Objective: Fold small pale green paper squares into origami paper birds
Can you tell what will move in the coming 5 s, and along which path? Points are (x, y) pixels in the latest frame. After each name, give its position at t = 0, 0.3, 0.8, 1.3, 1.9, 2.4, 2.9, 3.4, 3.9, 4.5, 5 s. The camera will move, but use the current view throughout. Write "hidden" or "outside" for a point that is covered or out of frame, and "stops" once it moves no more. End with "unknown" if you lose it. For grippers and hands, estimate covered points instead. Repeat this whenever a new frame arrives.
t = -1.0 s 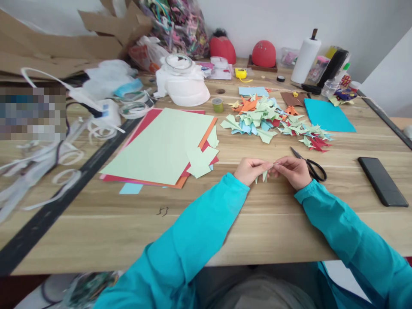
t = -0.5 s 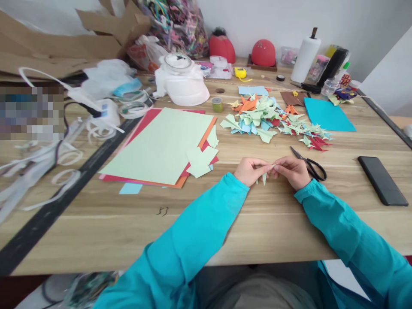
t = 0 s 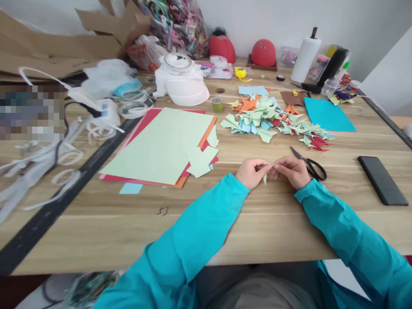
small pale green folded paper: (265, 176) (265, 176) (266, 176) (270, 164) stops

